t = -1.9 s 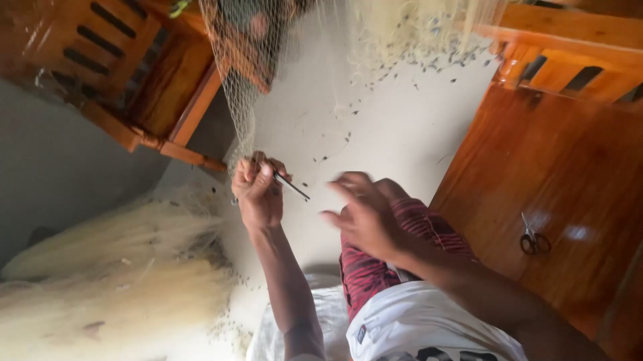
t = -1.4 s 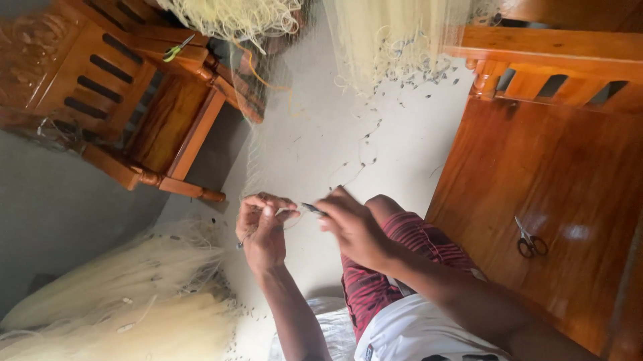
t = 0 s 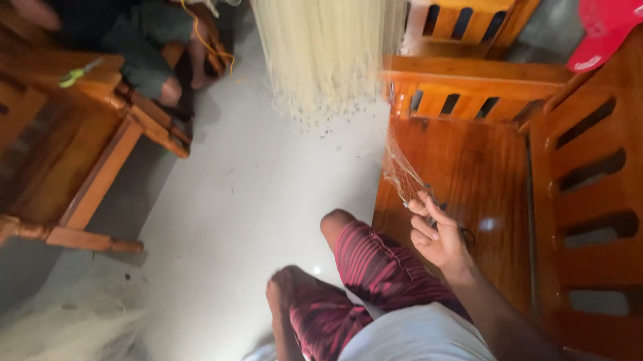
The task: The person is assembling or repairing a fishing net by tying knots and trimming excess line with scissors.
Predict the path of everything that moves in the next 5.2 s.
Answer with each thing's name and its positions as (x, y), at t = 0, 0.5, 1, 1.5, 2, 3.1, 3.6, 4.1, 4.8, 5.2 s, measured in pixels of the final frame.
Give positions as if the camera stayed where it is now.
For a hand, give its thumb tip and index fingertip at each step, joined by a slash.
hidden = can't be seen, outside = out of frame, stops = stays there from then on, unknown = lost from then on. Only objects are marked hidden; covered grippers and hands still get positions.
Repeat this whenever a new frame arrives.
translucent fishing net with small weights: (332, 65) (321, 31) (318, 55) (312, 57) (300, 79) (282, 106) (306, 64) (312, 35) (300, 90) (238, 151)
small dark thread snips: (437, 214) (416, 237) (370, 267) (376, 253) hidden (308, 288) (378, 246) (365, 261) (299, 316) (308, 261)
left hand: (287, 273)/(287, 273) (286, 279)/(284, 273) (287, 294)/(289, 288) (286, 298)/(289, 293) (284, 299)/(286, 290) (283, 294)/(279, 281) (288, 304)/(288, 296) (289, 302)/(290, 295) (233, 336)/(263, 287) outside/(193, 352)
right hand: (432, 202)/(425, 195) (408, 227)/(395, 221) (359, 257)/(342, 257) (367, 240)/(353, 237) (303, 297)/(286, 298) (286, 291)/(266, 295) (373, 222)/(358, 221) (357, 249)/(342, 244) (279, 325)/(262, 326) (292, 252)/(280, 256)

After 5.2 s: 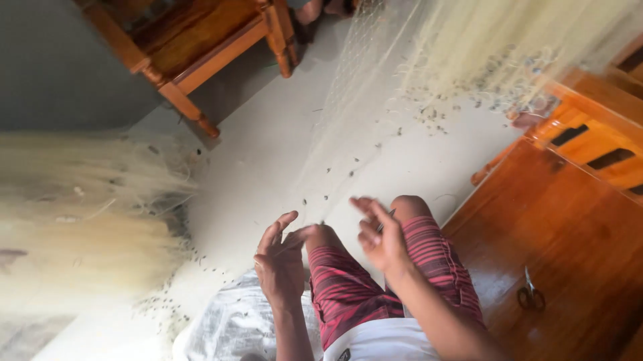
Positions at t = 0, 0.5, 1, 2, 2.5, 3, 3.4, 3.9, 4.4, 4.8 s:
translucent fishing net with small weights: (412, 80) (370, 96) (445, 102) (446, 102) (443, 102) (461, 119) (452, 147) (422, 145) (425, 145) (432, 152)
small dark thread snips: (387, 220) (431, 175) (533, 256) (527, 249) (510, 252) (471, 246) (416, 236) (421, 230) (423, 241) (437, 243)
left hand: (256, 258)/(277, 225) (180, 296)/(201, 273) (243, 221)/(268, 220) (265, 176)/(286, 181) (287, 175)/(301, 181) (331, 176)/(346, 179) (375, 209)/(401, 201) (358, 207)/(372, 209) (344, 197)/(355, 209) (370, 208)/(345, 209)
right hand: (377, 202)/(364, 199) (439, 159)/(427, 154) (515, 254)/(515, 235) (503, 247)/(506, 221) (484, 241)/(488, 233) (448, 229)/(445, 223) (396, 223)/(395, 206) (391, 220)/(399, 194) (430, 232)/(419, 220) (425, 259)/(426, 251)

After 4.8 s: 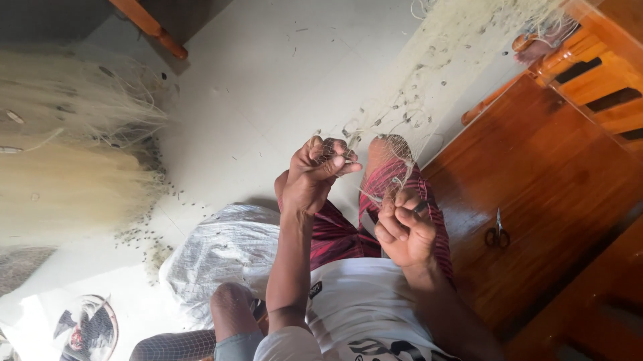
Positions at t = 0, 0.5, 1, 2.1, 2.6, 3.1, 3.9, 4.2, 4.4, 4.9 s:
translucent fishing net with small weights: (417, 85) (405, 83) (392, 68) (330, 59) (293, 70) (321, 40) (380, 58) (349, 65) (339, 71) (371, 95)
small dark thread snips: (415, 196) (434, 197) (440, 203) (401, 203) (367, 182) (368, 174) (352, 198) (372, 195) (384, 193) (415, 188)
left hand: (340, 157)/(312, 159) (305, 161)/(291, 165) (272, 161)/(267, 165) (207, 202)/(196, 199) (188, 203)/(168, 196) (205, 152)/(189, 138) (283, 166)/(291, 165) (246, 186)/(255, 180) (218, 184)/(226, 182) (248, 159)/(260, 159)
right hand: (400, 212)/(402, 204) (415, 195)/(417, 182) (420, 196)/(423, 175) (367, 199)/(371, 191) (335, 178)/(350, 176) (335, 167)/(336, 163) (326, 193)/(327, 171) (362, 130)/(338, 127) (369, 139)/(370, 135) (417, 192)/(421, 193)

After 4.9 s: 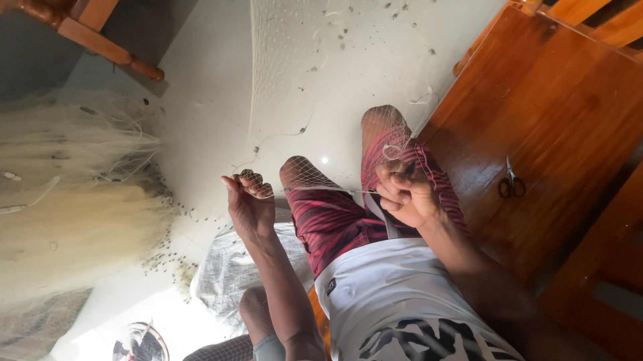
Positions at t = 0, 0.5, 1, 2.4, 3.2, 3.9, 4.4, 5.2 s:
translucent fishing net with small weights: (327, 90) (327, 96) (338, 98) (326, 120) (312, 68) (242, 67) (194, 39) (281, 25)
small dark thread snips: (393, 174) (423, 163) (430, 173) (418, 178) (395, 188) (369, 178) (409, 160) (471, 133)
left hand: (221, 182)/(232, 179) (220, 185)/(230, 182) (227, 180)/(236, 182) (241, 213)/(225, 220) (203, 195)/(201, 203) (159, 208)/(154, 200) (126, 247)/(112, 226) (128, 214)/(108, 166)
right hand: (394, 178)/(399, 178) (414, 157)/(413, 151) (409, 174)/(408, 167) (403, 175)/(406, 171) (369, 193)/(374, 186) (336, 188)/(341, 179) (338, 135)/(329, 116) (452, 127)/(447, 127)

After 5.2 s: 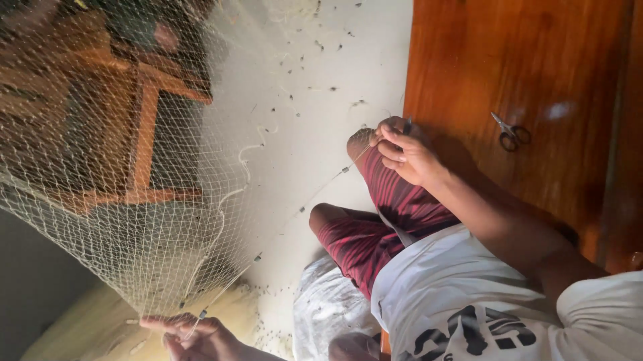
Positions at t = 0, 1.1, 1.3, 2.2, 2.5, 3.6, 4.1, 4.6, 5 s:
translucent fishing net with small weights: (201, 150) (265, 63) (248, 74) (205, 170) (225, 169) (267, 147) (276, 143) (284, 146) (290, 151)
small dark thread snips: (406, 127) (304, 205) (299, 233) (272, 207) (276, 215) (433, 118) (436, 120) (440, 121) (434, 127)
left hand: (165, 340)/(141, 309) (261, 235)/(288, 213) (262, 250)/(276, 219) (232, 331)/(230, 326) (257, 309)/(245, 313) (243, 297)/(238, 297) (242, 284)/(238, 285) (240, 278)/(236, 276) (249, 275)/(244, 276)
right hand: (387, 131)/(383, 134) (273, 222)/(278, 216) (264, 246)/(270, 238) (264, 224)/(243, 222) (264, 233)/(268, 232) (421, 107)/(415, 105) (421, 108)/(415, 104) (426, 106)/(422, 112) (433, 106)/(431, 111)

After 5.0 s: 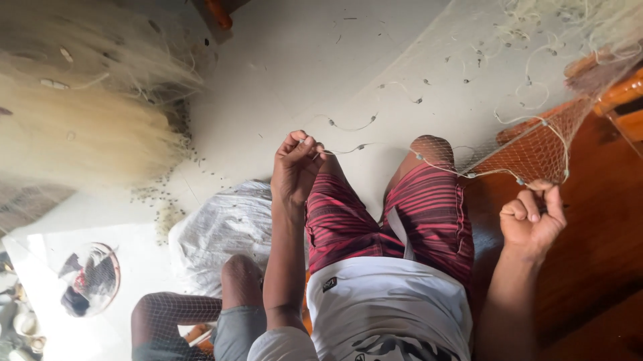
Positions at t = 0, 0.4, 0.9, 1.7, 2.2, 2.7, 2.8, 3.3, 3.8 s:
translucent fishing net with small weights: (452, 95) (450, 95) (454, 79) (435, 68) (439, 79) (455, 90) (454, 90) (454, 95) (452, 97)
small dark thread snips: (548, 199) (541, 198) (532, 197) (530, 194) (539, 194) (551, 193) (552, 193) (557, 192) hidden
left hand: (308, 141)/(303, 137) (301, 143)/(297, 142) (293, 144)/(293, 143) (282, 137)/(282, 135) (295, 133)/(293, 133) (300, 134)/(298, 130) (300, 134)/(298, 130) (299, 137)/(298, 132) (316, 162)/(319, 140)
right hand: (556, 186)/(554, 188) (550, 183)/(547, 185) (534, 180)/(533, 173) (522, 178)/(529, 187) (534, 177)/(540, 182) (547, 177)/(552, 173) (548, 178)/(553, 174) (554, 177)/(552, 176) (518, 164)/(514, 154)

